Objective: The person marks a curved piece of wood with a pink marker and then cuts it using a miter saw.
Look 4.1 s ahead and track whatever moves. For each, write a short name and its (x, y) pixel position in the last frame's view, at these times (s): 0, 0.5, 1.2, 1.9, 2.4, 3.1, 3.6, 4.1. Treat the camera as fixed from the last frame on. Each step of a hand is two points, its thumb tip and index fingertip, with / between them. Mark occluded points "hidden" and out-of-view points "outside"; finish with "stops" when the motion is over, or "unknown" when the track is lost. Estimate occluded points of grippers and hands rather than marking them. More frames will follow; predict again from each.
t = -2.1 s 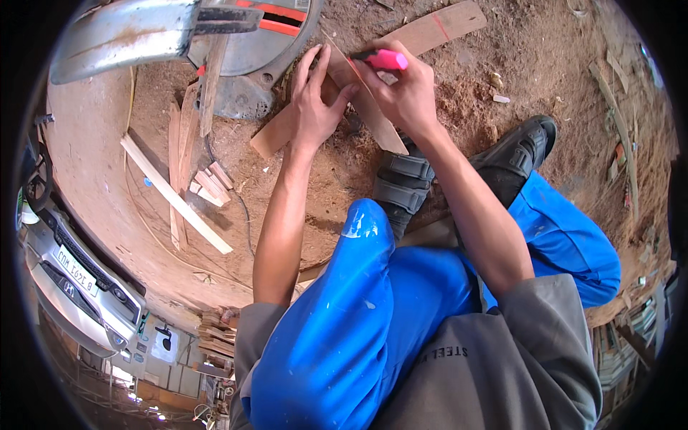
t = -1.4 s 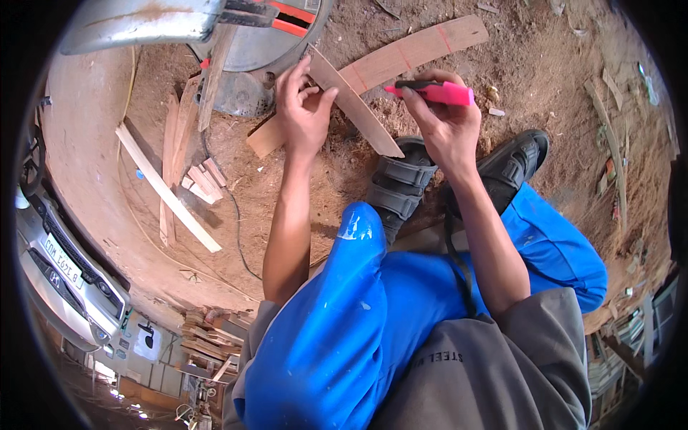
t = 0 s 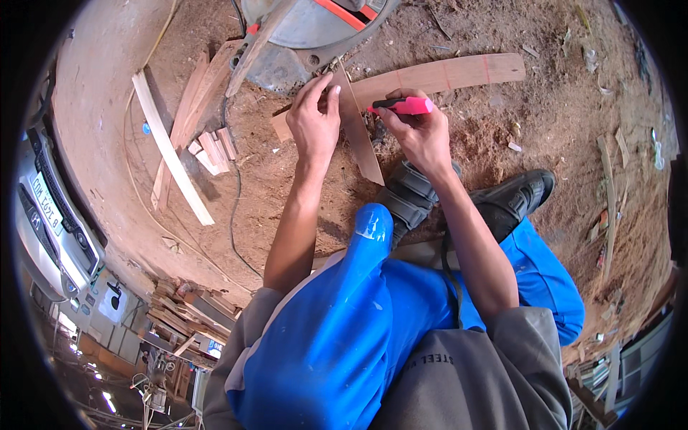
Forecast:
pink marker: (402, 105) (394, 105) (393, 105) (390, 101) (383, 80) stops
pink marker cap: (423, 105) (411, 106) (410, 104) (405, 99) (397, 77) (398, 84) (397, 87) (394, 82)
left hand: (337, 86)/(329, 72) (349, 113)/(337, 74) stops
right hand: (385, 112)/(391, 101) (377, 113)/(384, 101) (376, 113)/(384, 101) (375, 111)/(381, 97) (367, 91)/(373, 79) (370, 96)/(377, 85) stops

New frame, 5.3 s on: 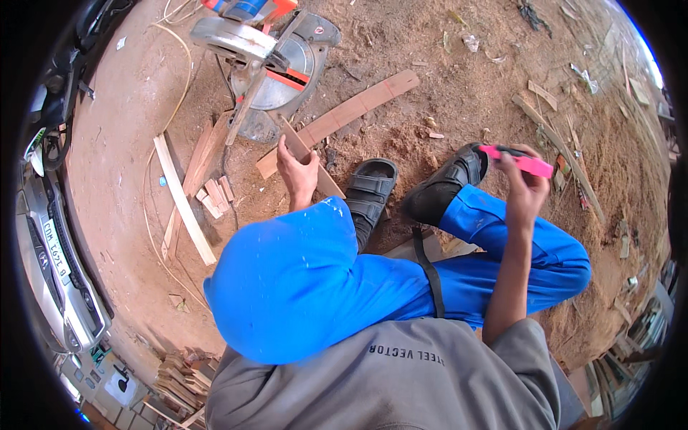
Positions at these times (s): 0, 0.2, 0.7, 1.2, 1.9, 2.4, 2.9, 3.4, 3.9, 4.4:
pink marker: (518, 160) (589, 191) (487, 229) (400, 185) (419, 155) (396, 146) (330, 132) (352, 119) (337, 129) (330, 132)
pink marker cap: (543, 169) (610, 211) (518, 217) (418, 159) (439, 139) (401, 133) (376, 117) (357, 106) (348, 124) (339, 129)
long curved wood strip with pink marks: (344, 113) (344, 113) (344, 113) (344, 113) (344, 113) (344, 113) (358, 110) (348, 110) (353, 105) (353, 105)
short wood piece with angled end: (312, 159) (290, 157) (258, 190) (281, 183) (293, 184) (310, 167) (324, 172) (322, 164) (328, 169) (328, 168)
left hand: (316, 154)/(285, 136) (305, 161)/(273, 142) (278, 197)/(252, 186) (288, 178)/(262, 165) (294, 174)/(276, 169) (312, 159)/(290, 153) (326, 161)/(289, 145) (327, 159)/(303, 128) (323, 153)/(307, 128) (324, 152)/(307, 127)
right hand: (507, 157)/(513, 145) (584, 186)/(592, 171) (507, 223)/(489, 204) (412, 175)/(394, 179) (456, 120)/(428, 157) (376, 142)/(380, 153) (339, 137)/(325, 120) (340, 113)/(337, 116) (329, 137)/(331, 129) (324, 142)/(323, 132)

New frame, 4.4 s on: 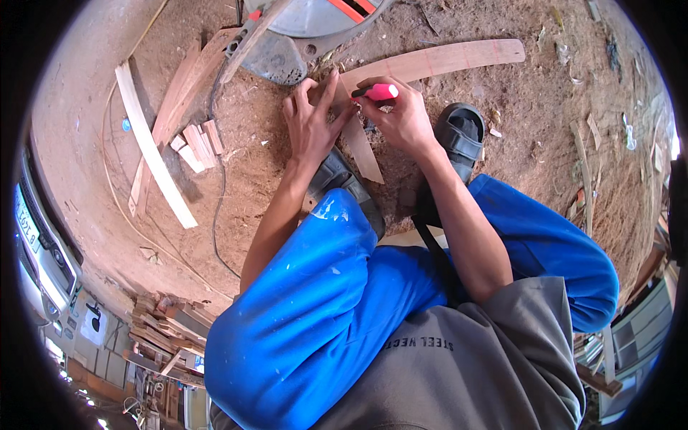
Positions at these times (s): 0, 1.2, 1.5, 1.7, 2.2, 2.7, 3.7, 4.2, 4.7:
pink marker: (375, 91) (376, 92) (398, 76) (374, 82) (371, 66) (374, 64) (523, 148) (479, 196) (406, 245)
pink marker cap: (389, 91) (385, 87) (418, 72) (387, 74) (382, 56) (388, 55) (546, 123) (507, 158) (426, 213)
short wood piece with angled end: (357, 133) (357, 136) (355, 134) (355, 133) (355, 133) (354, 133) (307, 129) (233, 171) hidden
left hand: (353, 109)/(340, 72) (353, 110)/(338, 73) (342, 104)/(338, 75) (342, 102)/(340, 76) (342, 102)/(339, 76) (341, 102)/(337, 76) (292, 108)/(247, 95) (219, 156)/(189, 134) (407, 271)/(392, 246)
right hand: (364, 102)/(365, 87) (365, 100)/(368, 92) (382, 85)/(383, 79) (365, 90)/(370, 85) (358, 77)/(364, 69) (357, 75)/(363, 71) (545, 133)/(541, 102) (498, 179)/(505, 132) (396, 244)/(410, 206)

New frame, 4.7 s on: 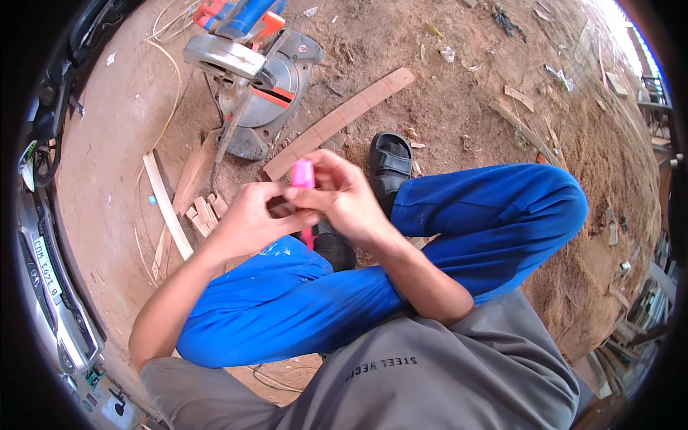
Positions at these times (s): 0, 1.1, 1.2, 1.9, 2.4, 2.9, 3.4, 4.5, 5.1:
pink marker: (304, 201) (316, 162) (318, 164) (328, 185) (255, 193) (218, 232) stops
pink marker cap: (303, 173) (371, 173) (371, 174) (369, 185) (281, 204) hidden hidden hidden hidden
long curved wood strip with pink marks: (338, 119) (338, 119) (338, 119) (338, 119) (338, 119) (338, 119) (336, 122) (249, 123) (246, 133)
miter saw: (249, 70) (249, 70) (249, 70) (249, 70) (249, 70) (249, 70) (249, 70) (249, 70) (247, 53)
left hand: (314, 222)/(307, 215) (329, 166)/(324, 160) (330, 169)/(323, 162) (345, 196)/(325, 184) (264, 202)/(254, 195) (260, 201)/(244, 185) (298, 174)/(281, 157) (239, 196)/(217, 184) (244, 187)/(221, 174)
right hand: (290, 194)/(293, 172) (373, 177)/(370, 162) (372, 179)/(370, 163) (362, 195)/(364, 175) (322, 232)/(315, 205) (433, 173)/(432, 158) (436, 191)/(435, 180) (343, 15)/outside (300, 21)/(264, 0)

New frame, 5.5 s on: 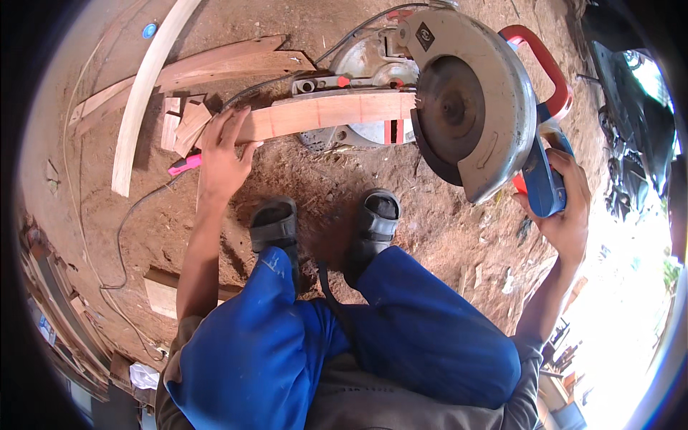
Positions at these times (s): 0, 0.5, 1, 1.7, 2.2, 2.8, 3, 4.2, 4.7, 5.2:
miter saw: (464, 105) (465, 105) (465, 109) (452, 105) (451, 97) (447, 95) (447, 96) (448, 114) (443, 114) (440, 112)
left hand: (255, 143)/(248, 108) (248, 145)/(242, 110) (249, 146)/(233, 107) (220, 227)/(206, 211) (220, 229)/(203, 214) (221, 227)/(201, 213) (222, 225)/(201, 213) (270, 138)/(251, 96) stops
right hand: (524, 197)/(549, 155) (519, 196)/(549, 153) (518, 201)/(545, 158) (537, 181)/(538, 158) (538, 172)/(541, 148) (533, 163)/(533, 128) (528, 170)/(533, 142) (504, 183)/(515, 173) (497, 183)/(507, 174) (489, 186)/(500, 175)

